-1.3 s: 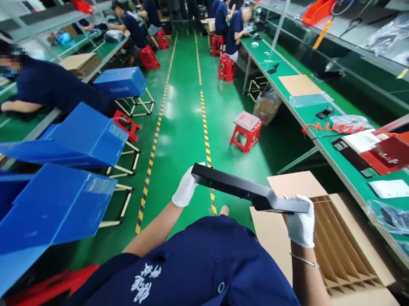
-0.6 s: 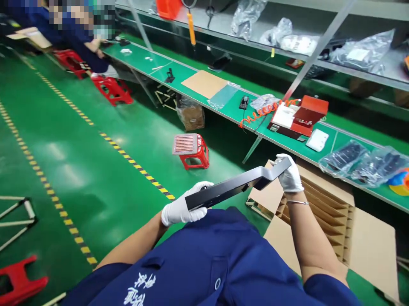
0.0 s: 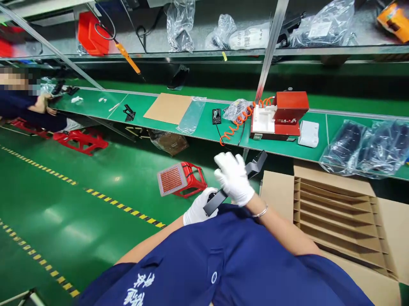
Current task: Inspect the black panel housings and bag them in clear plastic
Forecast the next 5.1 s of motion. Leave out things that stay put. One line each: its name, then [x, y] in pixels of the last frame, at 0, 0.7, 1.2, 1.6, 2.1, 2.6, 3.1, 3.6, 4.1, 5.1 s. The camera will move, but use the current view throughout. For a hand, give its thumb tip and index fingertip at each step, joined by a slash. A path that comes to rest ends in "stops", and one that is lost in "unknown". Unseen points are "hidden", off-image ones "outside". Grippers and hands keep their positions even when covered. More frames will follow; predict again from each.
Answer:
black panel housing: [235, 183] [214, 164] [202, 145] [215, 162] [218, 164] [207, 151] [215, 164] [218, 164] [219, 157] [225, 163]
left hand: [215, 208]/[217, 192] [193, 172]/[200, 161] [221, 153]/[222, 153] [218, 142]/[218, 146] [221, 141]/[225, 139] [219, 144]/[223, 141] [215, 141]/[217, 137] [209, 138]/[212, 138] [195, 130]/[205, 131] [209, 123]/[212, 141]
right hand: [220, 165]/[219, 155] [232, 161]/[238, 165] [215, 164]/[220, 169] [216, 167]/[219, 173] [216, 167]/[221, 172] [214, 168]/[218, 171] [214, 170]/[219, 174] [218, 170]/[224, 175] [221, 160]/[225, 165] [227, 165]/[221, 173]

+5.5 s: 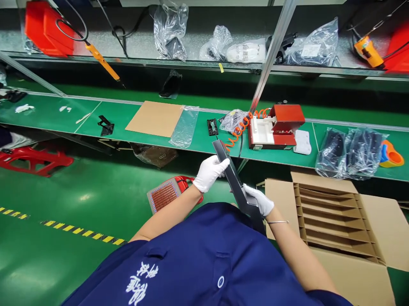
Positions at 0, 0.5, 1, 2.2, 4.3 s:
black panel housing: [238, 189] [243, 173] [267, 160] [266, 154] hidden
left hand: [232, 160]/[225, 165] [228, 147]/[231, 151] [262, 137]/[256, 142] [240, 148]/[235, 151] [140, 138]/[145, 145]
right hand: [242, 186]/[233, 190] [256, 197]/[257, 184] [277, 177]/[274, 175] [274, 167]/[272, 166] unknown

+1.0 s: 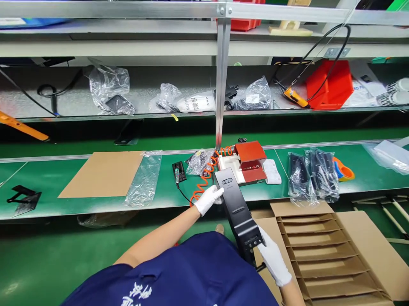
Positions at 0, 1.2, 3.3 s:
black panel housing: [239, 212] [240, 193] hidden
left hand: [227, 188]/[223, 191] [208, 199]/[204, 202] [75, 209]/[87, 213]
right hand: [253, 237]/[251, 224] [250, 211]/[249, 206] unknown

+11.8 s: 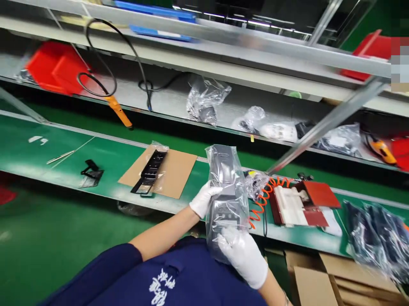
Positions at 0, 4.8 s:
black panel housing: [151, 171] [255, 216]
left hand: [228, 189]/[228, 179] [182, 158]/[191, 153]

